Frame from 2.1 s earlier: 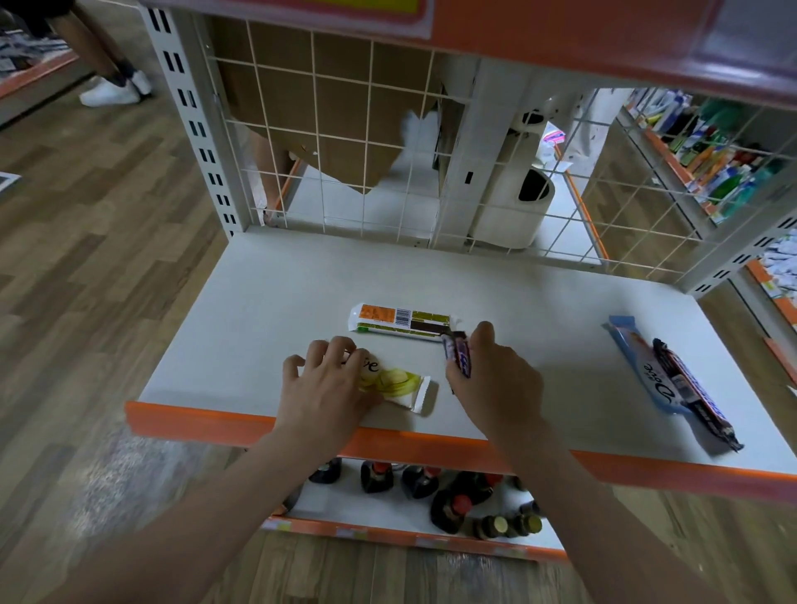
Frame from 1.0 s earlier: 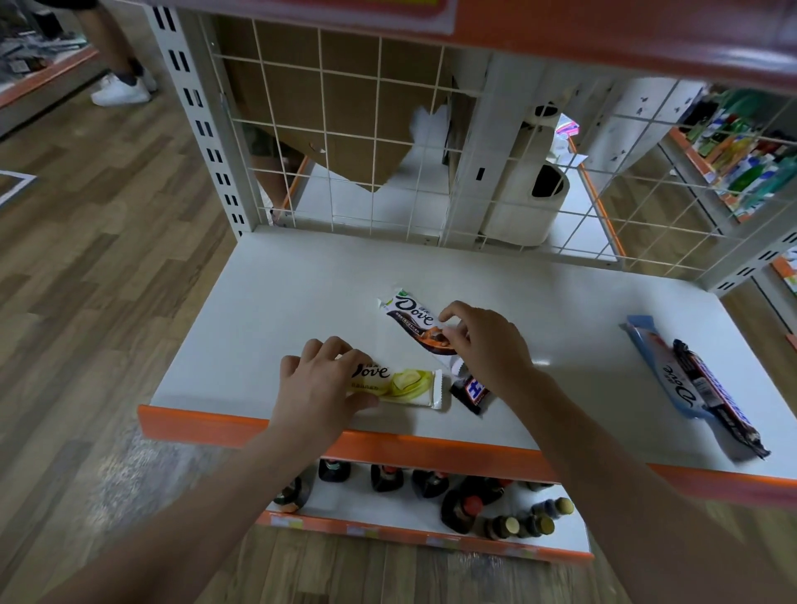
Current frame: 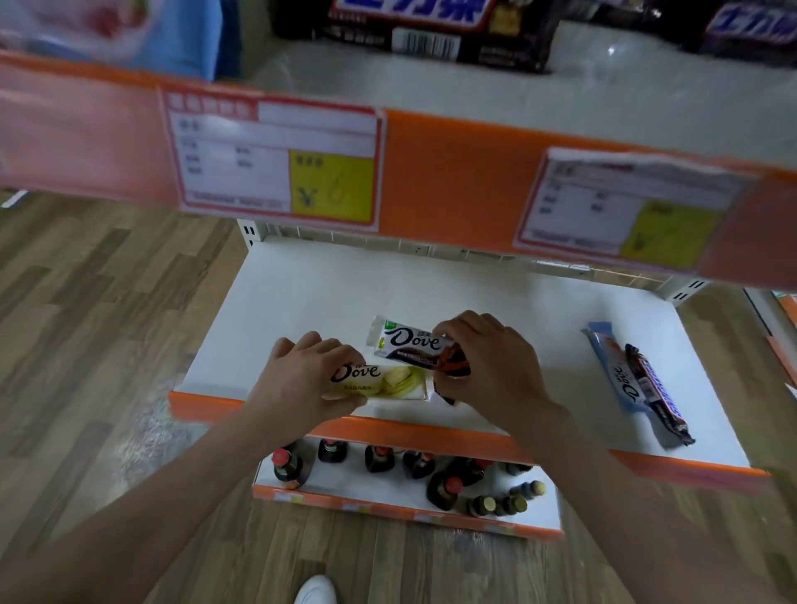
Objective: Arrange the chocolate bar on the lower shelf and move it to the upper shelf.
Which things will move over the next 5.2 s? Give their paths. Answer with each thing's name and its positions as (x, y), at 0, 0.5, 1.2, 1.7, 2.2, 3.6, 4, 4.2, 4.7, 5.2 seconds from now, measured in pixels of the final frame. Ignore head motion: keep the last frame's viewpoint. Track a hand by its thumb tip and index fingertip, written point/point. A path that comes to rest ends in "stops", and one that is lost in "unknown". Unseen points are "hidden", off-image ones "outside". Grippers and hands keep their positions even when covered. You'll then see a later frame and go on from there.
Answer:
yellow Dove chocolate bar: (375, 380) (408, 405) (540, 493) hidden outside outside outside hidden hidden hidden
white and brown Dove chocolate bar: (418, 346) (505, 396) hidden hidden hidden hidden hidden outside outside hidden
left hand: (370, 397)/(366, 361) (418, 439)/(401, 396) (580, 602)/(539, 445) unknown
right hand: (437, 374)/(436, 336) (532, 437)/(529, 378) outside unknown

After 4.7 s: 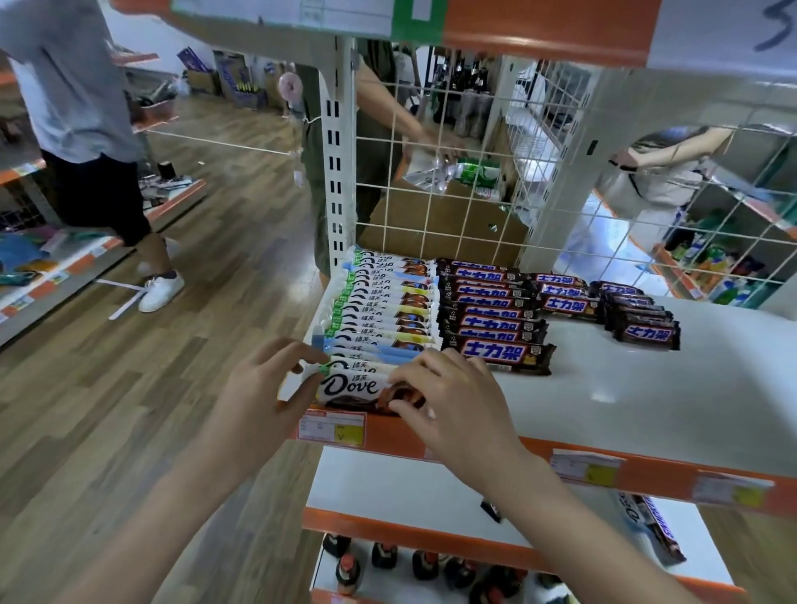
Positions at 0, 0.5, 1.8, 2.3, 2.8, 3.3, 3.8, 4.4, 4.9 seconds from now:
small Snickers bar: (492, 509) (492, 509) (492, 509) (492, 509) (509, 489) (604, 514) (593, 515) (571, 518) (547, 508)
large Snickers bar: (660, 524) (660, 524) (660, 524) (660, 524) (660, 524) (660, 524) (659, 523) (621, 531) (594, 534)
left hand: (317, 379)/(325, 364) (493, 399)/(507, 386) (710, 600)/(713, 594) (581, 541)/(580, 530) (518, 509)/(510, 482) (607, 530)/(606, 500) (594, 524)/(590, 503) (577, 528)/(569, 507) (556, 519)/(549, 498)
right hand: (390, 400)/(387, 381) (575, 440)/(576, 417) outside (671, 568)/(661, 553) (634, 548)/(625, 532) (638, 551)/(626, 534) (663, 530)/(658, 525) (626, 530)/(628, 509) (597, 537)/(579, 501)

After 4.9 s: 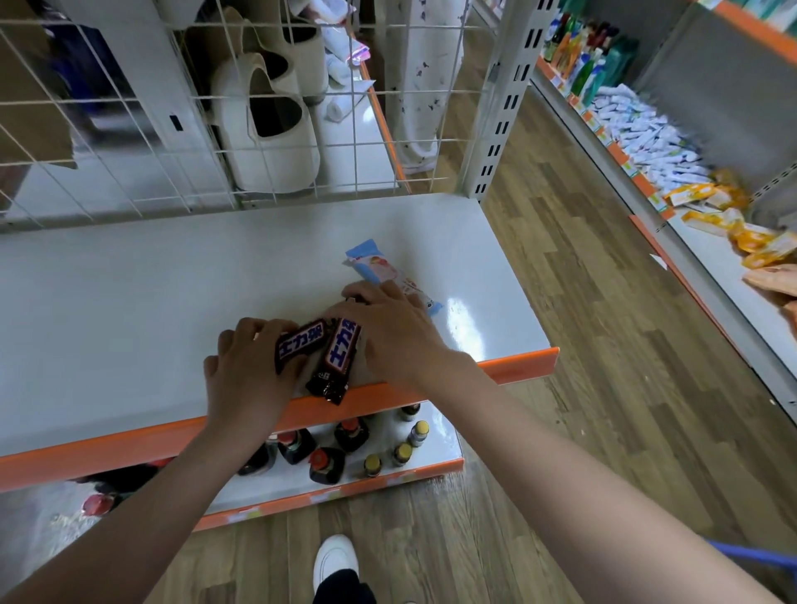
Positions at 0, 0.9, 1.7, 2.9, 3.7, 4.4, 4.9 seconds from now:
small Snickers bar: (303, 341) (292, 344) (220, 390) hidden outside outside outside
large Snickers bar: (340, 351) (374, 364) (516, 449) hidden outside outside hidden
left hand: (302, 350)/(292, 325) (294, 360)/(282, 333) (222, 493)/(203, 370) unknown
right hand: (353, 354)/(324, 312) (379, 358)/(364, 327) (584, 495)/(571, 407) unknown

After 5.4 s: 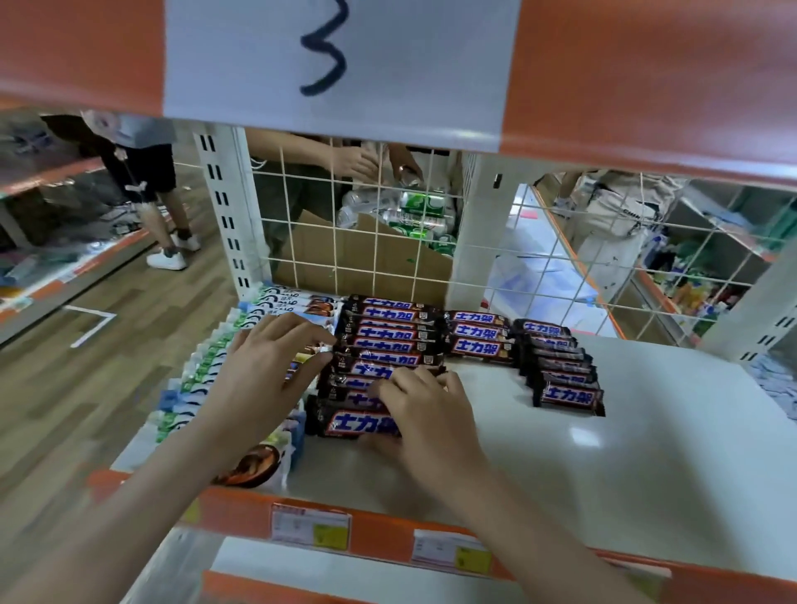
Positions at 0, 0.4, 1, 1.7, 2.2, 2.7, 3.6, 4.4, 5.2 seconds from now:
blue and pink Dove chocolate bar: (586, 575) (586, 575) (586, 575) (586, 575) (586, 575) (586, 575) (586, 575) (553, 560) (539, 574)
left hand: (327, 354)/(331, 346) (323, 349)/(327, 341) (447, 396)/(446, 372) (707, 579)/(701, 540) outside outside outside (538, 601)/(527, 568) (518, 588)/(501, 543)
right hand: (358, 432)/(375, 399) (359, 436)/(374, 401) (486, 449)/(500, 413) outside/(788, 552) outside outside outside (541, 602)/(557, 584) (546, 578)/(538, 547)

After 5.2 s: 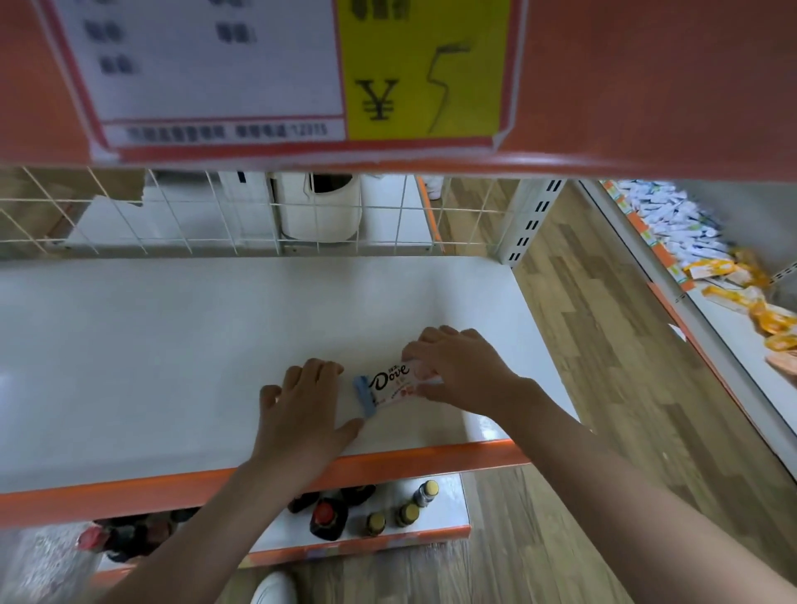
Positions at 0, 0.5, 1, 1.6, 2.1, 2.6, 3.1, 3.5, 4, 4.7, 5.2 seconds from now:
blue and pink Dove chocolate bar: (401, 380) (394, 412) (436, 486) hidden hidden hidden hidden hidden hidden hidden hidden
left hand: (368, 403)/(345, 355) (356, 441)/(318, 355) outside/(200, 404) unknown
right hand: (410, 383)/(401, 351) (428, 441)/(435, 406) (508, 565)/(521, 471) unknown

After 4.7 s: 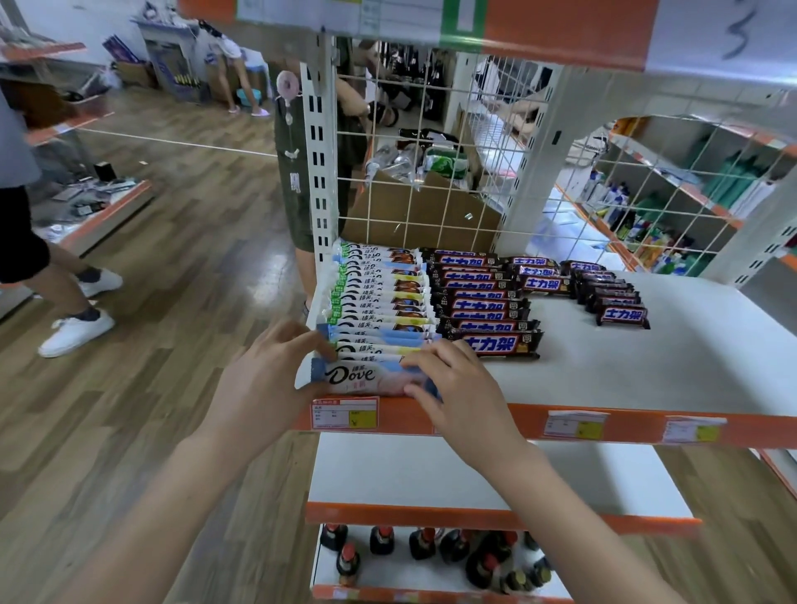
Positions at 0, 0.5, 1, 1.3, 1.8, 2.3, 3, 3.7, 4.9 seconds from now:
left hand: (335, 384)/(331, 358) (332, 383)/(330, 358) (388, 338)/(381, 319) (386, 334)/(391, 301) (382, 313)/(384, 285) (379, 300)/(383, 271) (385, 278)/(390, 261) (384, 258)/(382, 247) (377, 321)/(384, 291)
right hand: (408, 386)/(404, 365) (406, 383)/(403, 360) (401, 354)/(400, 309) (399, 355)/(401, 312) (394, 316)/(394, 282) (389, 310)/(393, 277) (395, 277)/(392, 259) (389, 259)/(390, 245) (385, 333)/(381, 300)

